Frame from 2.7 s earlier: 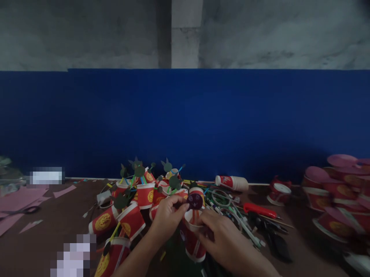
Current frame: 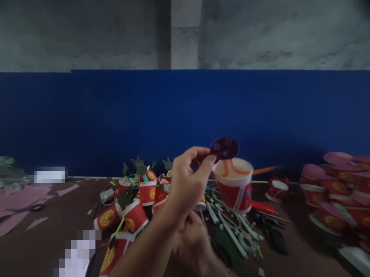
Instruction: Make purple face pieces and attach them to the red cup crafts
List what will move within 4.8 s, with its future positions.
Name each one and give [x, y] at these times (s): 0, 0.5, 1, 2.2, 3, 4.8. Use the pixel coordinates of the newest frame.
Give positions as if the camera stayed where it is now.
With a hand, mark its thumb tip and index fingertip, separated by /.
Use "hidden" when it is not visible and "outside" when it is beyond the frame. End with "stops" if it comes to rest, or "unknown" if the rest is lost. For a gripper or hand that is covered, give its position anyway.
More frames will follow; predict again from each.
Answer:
red paper cup craft with purple face and orange straws: [235, 185] [185, 234] [185, 266] [177, 254] stops
left hand: [212, 155]/[214, 156] [175, 193]/[174, 196] [185, 232]/[187, 224] [194, 204]/[193, 209] [192, 203]/[196, 197] [195, 210]/[198, 213]

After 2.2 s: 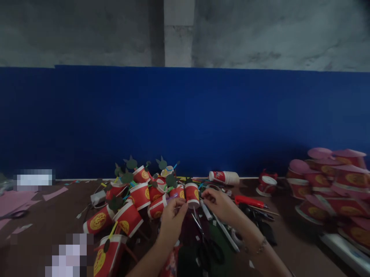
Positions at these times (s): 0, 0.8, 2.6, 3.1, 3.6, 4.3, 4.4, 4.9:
left hand: [188, 202]/[187, 207] [186, 202]/[190, 196] [188, 208]/[192, 211] [171, 189]/[176, 192] [184, 197]/[189, 199] [183, 198]/[186, 193] [185, 200]/[189, 196] [186, 202]/[192, 198]
right hand: [207, 201]/[202, 201] [195, 202]/[191, 205] [191, 205]/[192, 216] [207, 205]/[208, 210] [193, 197]/[193, 205] [186, 211]/[186, 217] [187, 213]/[185, 218] [190, 214]/[187, 217]

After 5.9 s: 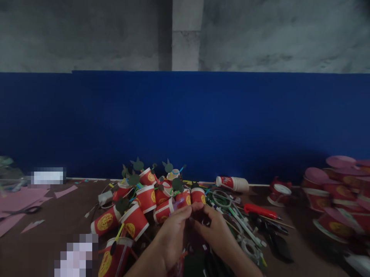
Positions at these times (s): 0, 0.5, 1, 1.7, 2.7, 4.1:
red paper cup craft with purple face and orange straws: [176, 263] [176, 263] [176, 263] [176, 263] [176, 263] [171, 269]
small purple paper piece: hidden [195, 210] [192, 207] [192, 209] [190, 210] [180, 205]
left hand: [191, 209]/[200, 204] [192, 210]/[194, 212] [188, 208]/[190, 211] [190, 212]/[195, 213] [188, 213]/[192, 214] [179, 209]/[183, 210]
right hand: [193, 219]/[190, 216] [194, 214]/[197, 221] [200, 209]/[197, 207] [199, 211]/[195, 218] [194, 214]/[191, 219] [179, 259]/[171, 253]

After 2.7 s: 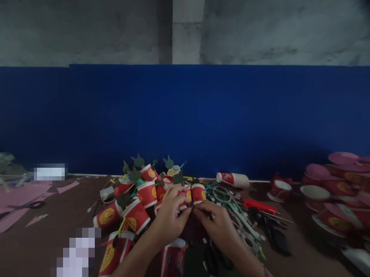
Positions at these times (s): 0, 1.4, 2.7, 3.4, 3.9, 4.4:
red paper cup craft with purple face and orange straws: [174, 258] [172, 262] [197, 254] [196, 250] [188, 241] [184, 239]
small purple paper piece: [191, 205] [181, 200] hidden hidden hidden hidden
left hand: [189, 208]/[193, 209] [180, 204]/[184, 205] [183, 203]/[181, 202] [186, 199]/[179, 192] [180, 194]/[181, 196] [173, 197]/[176, 189]
right hand: [195, 209]/[191, 214] [180, 252]/[172, 247] [207, 243]/[204, 241] [204, 237]/[200, 237] [202, 227]/[193, 227] [193, 209]/[189, 210]

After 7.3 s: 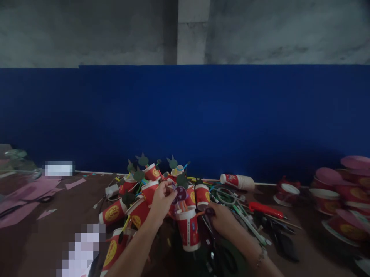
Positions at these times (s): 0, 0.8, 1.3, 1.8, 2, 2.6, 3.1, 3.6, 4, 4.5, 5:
red paper cup craft with purple face and orange straws: [188, 228] [200, 233] stops
left hand: [178, 191]/[173, 184] [201, 215]/[203, 201] [191, 199]/[191, 198] [198, 206]/[196, 191] [198, 207]/[197, 191] [196, 204]/[198, 194] [198, 209]/[200, 210] [201, 211]/[202, 215] [179, 187]/[185, 191] [191, 195]/[199, 203] [189, 197]/[192, 191]
right hand: [212, 213]/[207, 213] [203, 208]/[199, 208] unknown

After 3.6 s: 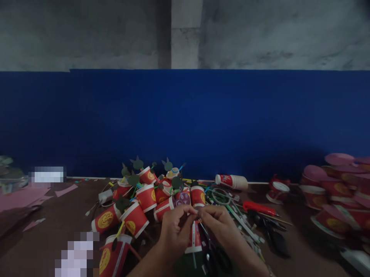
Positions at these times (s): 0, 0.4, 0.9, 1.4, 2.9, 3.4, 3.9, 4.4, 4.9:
left hand: [195, 212]/[197, 216] [174, 189]/[180, 193] [186, 197]/[194, 204] [184, 199]/[187, 193] [192, 204]/[198, 200] [195, 209]/[197, 204] [187, 202]/[188, 209] [193, 207]/[193, 211] [192, 209]/[196, 211]
right hand: [199, 210]/[210, 227] [218, 216]/[217, 222] [197, 203]/[200, 210] [197, 210]/[196, 214] [196, 217]/[191, 216] [198, 215]/[191, 215] [199, 206]/[195, 202] [196, 208]/[194, 213] [197, 209]/[193, 213]

